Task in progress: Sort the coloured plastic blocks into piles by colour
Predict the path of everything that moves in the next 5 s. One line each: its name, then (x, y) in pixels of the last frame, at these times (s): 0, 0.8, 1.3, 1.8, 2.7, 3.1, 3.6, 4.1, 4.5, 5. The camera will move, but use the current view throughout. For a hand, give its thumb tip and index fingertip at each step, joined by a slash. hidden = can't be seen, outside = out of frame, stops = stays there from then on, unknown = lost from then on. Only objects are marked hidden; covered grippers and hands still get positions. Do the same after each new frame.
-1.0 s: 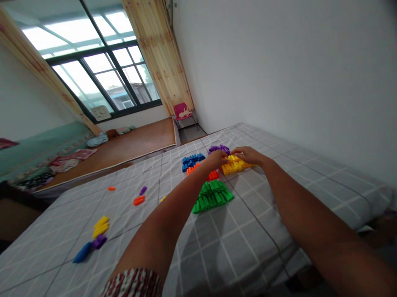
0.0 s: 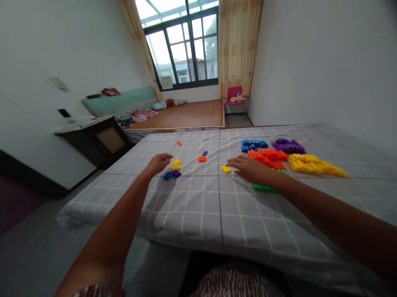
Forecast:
yellow plastic block: (226, 168) (217, 175) (220, 172) (220, 173) (310, 150) (328, 161) (324, 161) hidden hidden hidden
yellow plastic block: (177, 163) (180, 167) (184, 163) (188, 164) (274, 151) (303, 157) (305, 159) hidden hidden hidden
left hand: (172, 161)/(174, 159) (176, 167)/(186, 166) (185, 165)/(184, 164) (184, 165)/(189, 162) (278, 153)/(277, 155) (304, 161)/(302, 160) (305, 163)/(304, 160) (289, 157)/(291, 155) (183, 161)/(185, 159) (181, 168)/(184, 166)
right hand: (237, 170)/(226, 166) (218, 179)/(213, 174) (221, 176)/(216, 170) (222, 176)/(215, 170) (309, 155)/(303, 149) (323, 165)/(316, 158) (318, 166)/(311, 158) (327, 156)/(320, 154) (308, 148)/(303, 144) (202, 166)/(202, 162)

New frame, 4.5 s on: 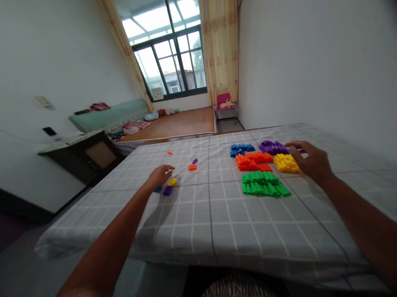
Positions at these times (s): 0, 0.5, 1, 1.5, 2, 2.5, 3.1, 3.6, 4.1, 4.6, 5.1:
yellow plastic block: (172, 181) (172, 181) (174, 183) (171, 174) (169, 170) (196, 161) (231, 162) (261, 139) (305, 174) (290, 151) hidden
orange plastic block: (193, 167) (193, 167) (194, 175) (198, 180) (250, 156) (266, 156) hidden hidden hidden hidden hidden
left hand: (173, 172)/(176, 170) (173, 179)/(176, 176) (173, 189)/(179, 180) (170, 180)/(174, 170) (170, 174)/(172, 167) (196, 165)/(199, 157) (228, 168)/(237, 159) (261, 145)/(262, 137) (304, 178)/(308, 171) (292, 158)/(292, 152) (260, 148)/(260, 146)
right hand: (288, 149)/(284, 146) (193, 175)/(193, 171) (196, 178)/(191, 177) (200, 185)/(195, 178) (249, 164)/(243, 158) (267, 162)/(263, 156) (281, 151)/(278, 150) (320, 146)/(316, 145) (332, 141)/(326, 140) (331, 141)/(325, 140) (327, 142)/(321, 142)

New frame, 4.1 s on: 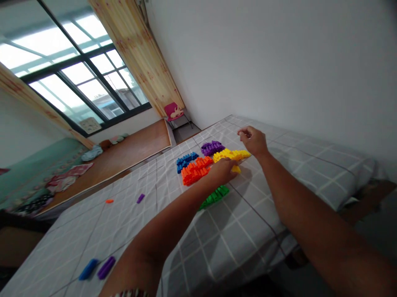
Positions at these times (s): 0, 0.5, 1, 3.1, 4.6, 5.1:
yellow plastic block: (236, 169) (221, 151) hidden hidden hidden hidden
small orange plastic block: (110, 201) (110, 201) (110, 201) (110, 201) (117, 202) (162, 188)
small purple plastic block: (141, 198) (141, 198) (141, 198) (141, 198) (140, 195) (183, 156)
left hand: (236, 172)/(238, 164) (226, 156)/(225, 150) (200, 156)/(201, 154) (90, 239)/(95, 234) (119, 205)/(121, 198) (164, 194)/(163, 183)

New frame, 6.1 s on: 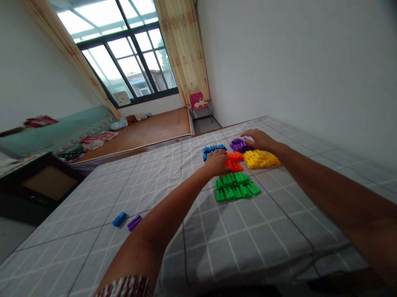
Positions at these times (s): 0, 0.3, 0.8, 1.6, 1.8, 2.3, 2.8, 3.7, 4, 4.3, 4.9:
blue plastic block: (120, 219) (120, 219) (120, 219) (126, 219) (143, 206) (187, 187) (201, 175) (203, 151) (205, 152) (207, 151) hidden
purple plastic block: (134, 223) (134, 223) (134, 223) (150, 223) (175, 200) (245, 140) (240, 142) hidden hidden hidden hidden
left hand: (230, 169)/(230, 161) (229, 170)/(228, 162) (185, 198)/(190, 194) (126, 226)/(136, 210) (143, 214)/(152, 197) (185, 194)/(192, 181) (200, 182)/(204, 169) (205, 156)/(204, 147) (208, 157)/(209, 148) (204, 160)/(203, 150) (201, 175)/(202, 168)
right hand: (245, 141)/(240, 137) (240, 140)/(234, 137) (183, 180)/(176, 176) (152, 227)/(146, 226) (180, 207)/(168, 200) (247, 145)/(240, 139) (245, 142)/(240, 134) (274, 141)/(269, 139) (272, 143)/(267, 142) (277, 141)/(272, 139) (288, 143)/(283, 143)

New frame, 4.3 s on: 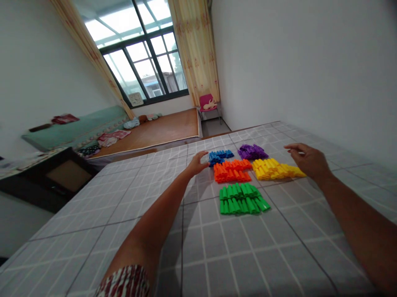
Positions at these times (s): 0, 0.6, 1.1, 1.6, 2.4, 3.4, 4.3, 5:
pile of green blocks: (243, 199) (243, 199) (238, 195) (239, 195) (210, 187) (177, 206) (172, 212) (172, 212)
pile of yellow blocks: (275, 170) (275, 170) (275, 170) (275, 170) (237, 175) (144, 193) (154, 183) (154, 183)
pile of orange blocks: (232, 172) (232, 172) (232, 172) (232, 172) (212, 172) (146, 187) (177, 170) (183, 165)
pile of purple blocks: (252, 153) (252, 153) (252, 153) (252, 153) (252, 153) (252, 153) (252, 153) (210, 178)
pile of blue blocks: (220, 156) (220, 156) (220, 156) (220, 156) (220, 156) (220, 156) (226, 154) (205, 158)
left hand: (209, 165)/(209, 155) (205, 183)/(207, 174) (270, 225)/(276, 219) (281, 223)/(282, 219) (233, 201)/(233, 198) (136, 202)/(138, 194) (231, 171)/(230, 149) (199, 186)/(209, 169)
right hand: (291, 151)/(286, 148) (304, 152)/(298, 152) (295, 143)/(290, 153) (292, 149)/(286, 155) (250, 179)/(236, 163) (181, 178)/(179, 171) (265, 163)/(258, 143) (218, 180)/(204, 165)

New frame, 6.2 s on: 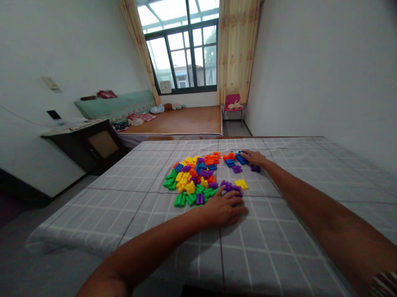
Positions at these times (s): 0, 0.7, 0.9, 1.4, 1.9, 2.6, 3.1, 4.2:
pile of green blocks: (189, 196) (165, 209) (152, 210) (152, 210) (152, 210) (166, 189) (159, 192) (168, 198)
pile of yellow blocks: (185, 179) (150, 184) (134, 185) (141, 188) (116, 193) (116, 193) (116, 193) (129, 193)
pile of orange blocks: (210, 160) (187, 163) (177, 165) (148, 172) (161, 165) (161, 165) (161, 165) (168, 165)
pile of purple blocks: (228, 186) (196, 176) (172, 178) (151, 178) (150, 178) (187, 183) (173, 181) (173, 181)
pile of blue blocks: (236, 160) (190, 166) (174, 167) (151, 166) stops
green plastic block: hidden (197, 227) (197, 227) (197, 227) (197, 227) (197, 227) (182, 197) hidden
purple plastic block: (255, 167) (255, 167) (255, 167) (255, 167) (255, 167) (255, 167) (246, 170) (201, 174)
left hand: (241, 221)/(248, 213) (181, 192)/(183, 188) (166, 186)/(167, 182) (139, 176)/(141, 175) (140, 188)/(145, 180) (177, 201)/(182, 188) (185, 208)/(191, 202) (136, 175)/(140, 172)
right hand: (241, 155)/(242, 151) (191, 175)/(190, 161) (177, 171)/(181, 162) (154, 159)/(158, 161) (173, 158)/(174, 154) (195, 181)/(192, 170) (240, 172)/(238, 169) (193, 149)/(191, 155)

